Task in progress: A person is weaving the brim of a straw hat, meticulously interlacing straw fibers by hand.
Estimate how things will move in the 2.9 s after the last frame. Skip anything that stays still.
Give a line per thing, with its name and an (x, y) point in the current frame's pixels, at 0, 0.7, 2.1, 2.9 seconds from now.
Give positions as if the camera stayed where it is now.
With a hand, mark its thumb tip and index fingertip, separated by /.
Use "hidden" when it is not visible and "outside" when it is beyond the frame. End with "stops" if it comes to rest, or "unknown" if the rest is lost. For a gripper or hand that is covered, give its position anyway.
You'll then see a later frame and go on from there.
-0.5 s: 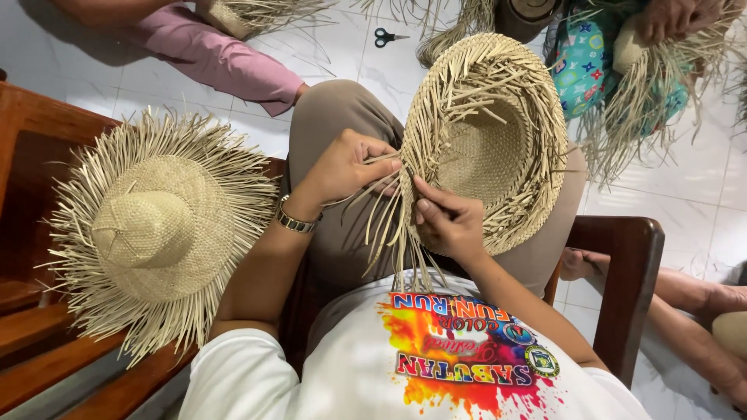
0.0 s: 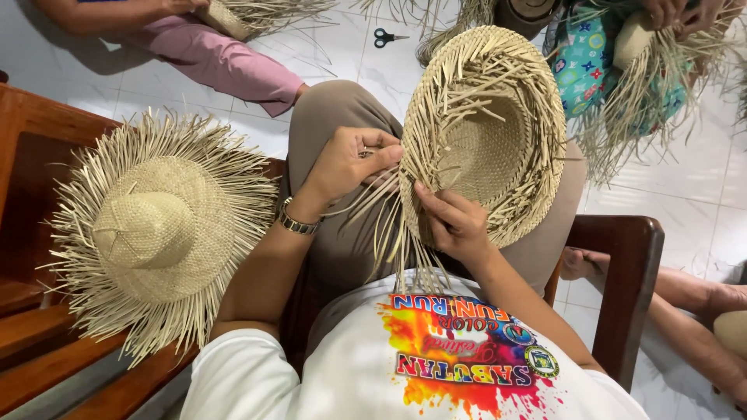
straw hat with braided brim: (482, 140) (488, 150) (496, 151) (496, 151)
left hand: (397, 149)/(403, 149) (377, 127)/(394, 147) (396, 174)/(399, 181) (393, 175)/(395, 170)
right hand: (429, 203)/(417, 193) (421, 197)/(415, 178) (422, 202)/(420, 180) (426, 202)/(427, 177)

